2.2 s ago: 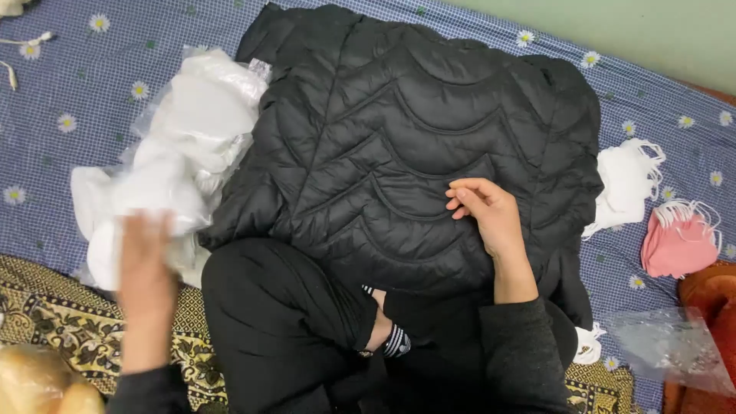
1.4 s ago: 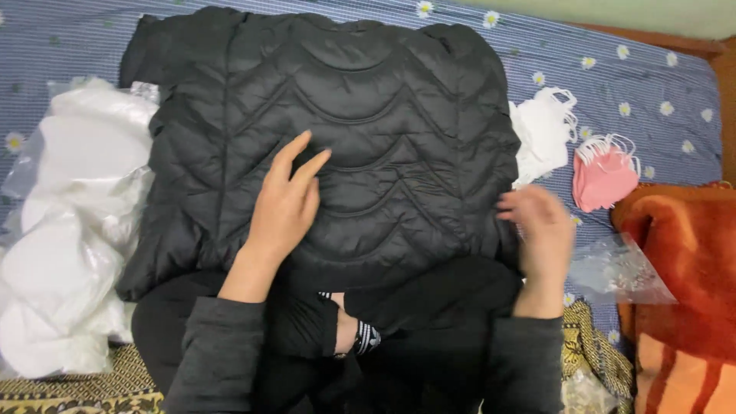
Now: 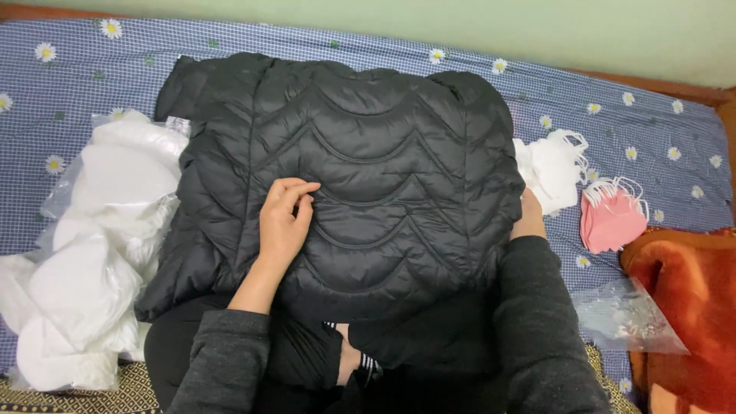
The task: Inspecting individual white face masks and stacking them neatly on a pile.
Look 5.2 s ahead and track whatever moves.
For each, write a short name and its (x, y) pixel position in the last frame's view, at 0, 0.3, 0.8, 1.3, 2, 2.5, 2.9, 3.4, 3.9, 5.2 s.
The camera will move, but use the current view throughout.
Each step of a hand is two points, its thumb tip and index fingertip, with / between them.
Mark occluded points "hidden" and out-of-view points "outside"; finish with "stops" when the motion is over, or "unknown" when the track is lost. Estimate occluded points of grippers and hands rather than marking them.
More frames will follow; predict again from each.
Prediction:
bunch of white masks: (524, 178) (532, 195) (560, 154) (465, 157) (464, 147) (475, 124) (472, 161) (471, 170) stops
bunch of white masks: (554, 166) (554, 166) (554, 166) (554, 166) (554, 166) (554, 166) (554, 166) (554, 166) (553, 156) (600, 183)
right hand: (511, 181)/(512, 181) (536, 209)/(536, 205) (567, 187)/(587, 160) (471, 196)/(443, 168) (466, 162)/(481, 128) (490, 136)/(513, 107) (475, 169)/(520, 145) (562, 196)/(574, 185) (527, 174)/(558, 156) (649, 203)/(672, 159)

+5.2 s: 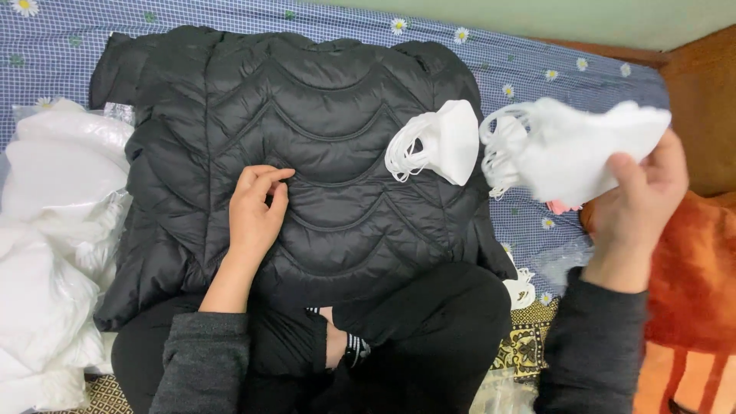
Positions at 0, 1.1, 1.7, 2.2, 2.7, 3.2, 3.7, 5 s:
bunch of white masks: (575, 149) (446, 141) (446, 141) (446, 141) (446, 141) hidden hidden hidden
bunch of white masks: (509, 164) (509, 164) (515, 138) (515, 167) (563, 183) (444, 150) (449, 142) (449, 142)
right hand: (617, 166)/(638, 121) (518, 179)/(526, 164) (523, 164)/(548, 120) (509, 176)/(520, 160) (571, 184)/(612, 159) (468, 140)/(517, 109) (429, 193)/(457, 153) (524, 249)/(535, 229)

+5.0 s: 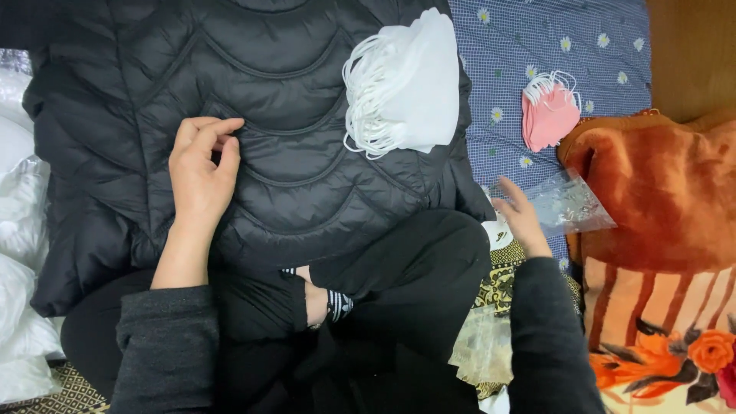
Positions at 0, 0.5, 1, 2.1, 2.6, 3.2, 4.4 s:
bunch of white masks: (496, 230) (496, 229) (505, 206) (518, 199) (517, 197) (596, 164) (422, 140)
left hand: (231, 139)/(242, 122) (236, 138)/(247, 121) (239, 136)/(249, 118) (246, 137)/(256, 118) (244, 136)/(254, 117) (247, 141)/(253, 121) (242, 144)/(250, 127)
right hand: (491, 197)/(500, 177) (511, 221)/(517, 229) (517, 221)/(540, 224) (519, 214)/(522, 212) (532, 200)/(545, 187) (610, 185)/(639, 170) (453, 113)/(482, 87)

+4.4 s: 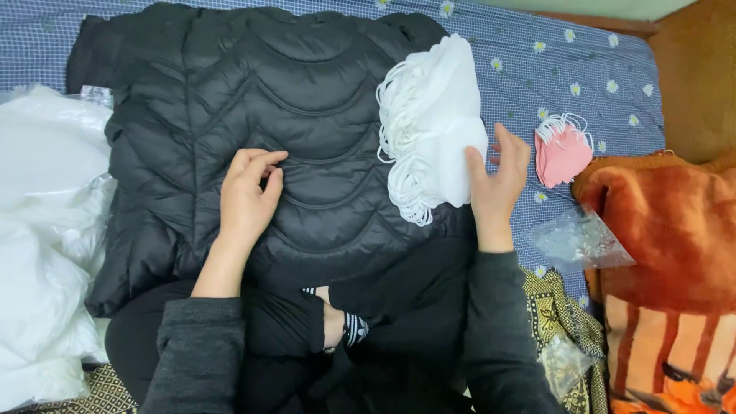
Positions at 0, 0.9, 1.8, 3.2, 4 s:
bunch of white masks: (439, 170) (437, 187) stops
single white mask: hidden (449, 159) (330, 174) (311, 168) (311, 168)
left hand: (278, 172)/(286, 157) (276, 171)/(279, 148) (303, 187)/(297, 173) (244, 169)/(237, 147) (244, 170)/(242, 148)
right hand: (471, 147)/(498, 124) (453, 162)/(483, 138) (359, 176)/(363, 142) (445, 181)/(484, 148) (452, 171)/(465, 155)

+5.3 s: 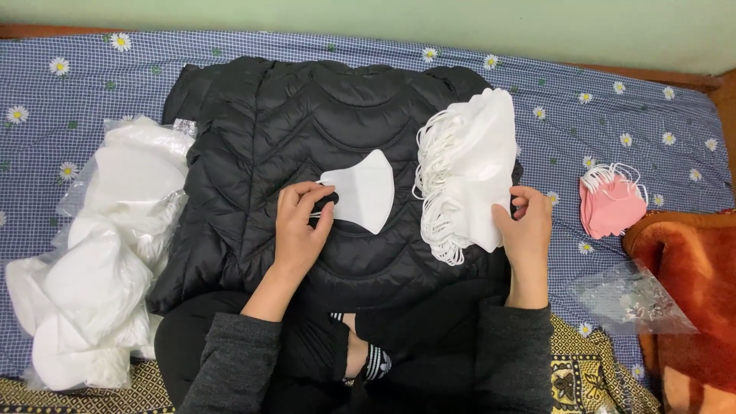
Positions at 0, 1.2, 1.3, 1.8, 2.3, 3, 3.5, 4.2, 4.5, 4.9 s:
single white mask: (481, 210) (366, 198) (364, 194) (361, 192) (361, 192) (361, 192) (361, 192) hidden hidden hidden
single white mask: hidden hidden hidden hidden hidden (480, 208) (475, 208) (371, 203) (363, 193) (361, 193)
left hand: (330, 202)/(334, 188) (309, 192)/(309, 181) (308, 193)/(308, 182) (304, 194)/(306, 177) (306, 196)/(311, 176) (313, 195)/(311, 170) (318, 193)/(313, 169) (321, 195)/(322, 184) (316, 185)/(316, 176) (329, 194)/(318, 166)
right hand: (495, 210)/(513, 192) (403, 198)/(392, 176) (400, 196)/(389, 173) (396, 198)/(380, 177) (420, 197)/(411, 179) (485, 206)/(517, 185) (507, 198)/(506, 198) (407, 202)/(400, 187) (397, 191)/(390, 171) (394, 192)/(388, 171)

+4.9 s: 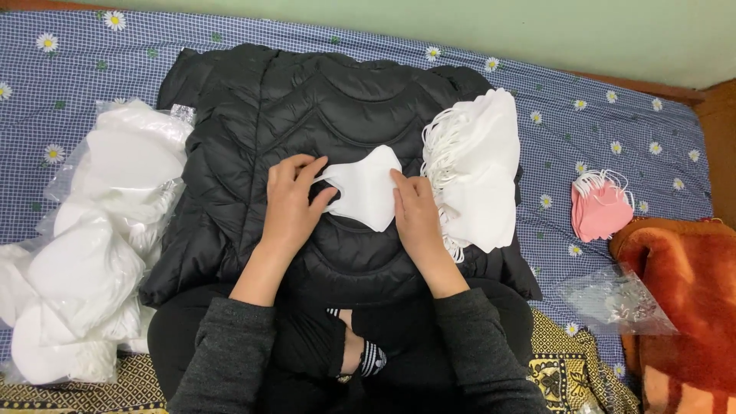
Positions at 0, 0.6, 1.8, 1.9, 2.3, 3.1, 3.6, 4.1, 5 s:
single white mask: hidden hidden (483, 212) (483, 212) (478, 207) (481, 220) (481, 207) (482, 209) (368, 193)
left hand: (332, 188)/(323, 159) (327, 192)/(338, 167) (325, 192)/(330, 164) (327, 192)/(332, 164) (332, 197)/(335, 173) (339, 192)/(344, 168) (345, 196)/(350, 175) (349, 198)/(351, 176) (314, 192)/(314, 186)
right hand: (398, 190)/(393, 168) (368, 230)/(389, 174) (496, 214)/(526, 196) (489, 215)/(519, 198) (484, 210)/(514, 192) (514, 219)/(529, 214) (517, 200)/(517, 199) (520, 199)/(521, 207) (395, 205)/(394, 186)

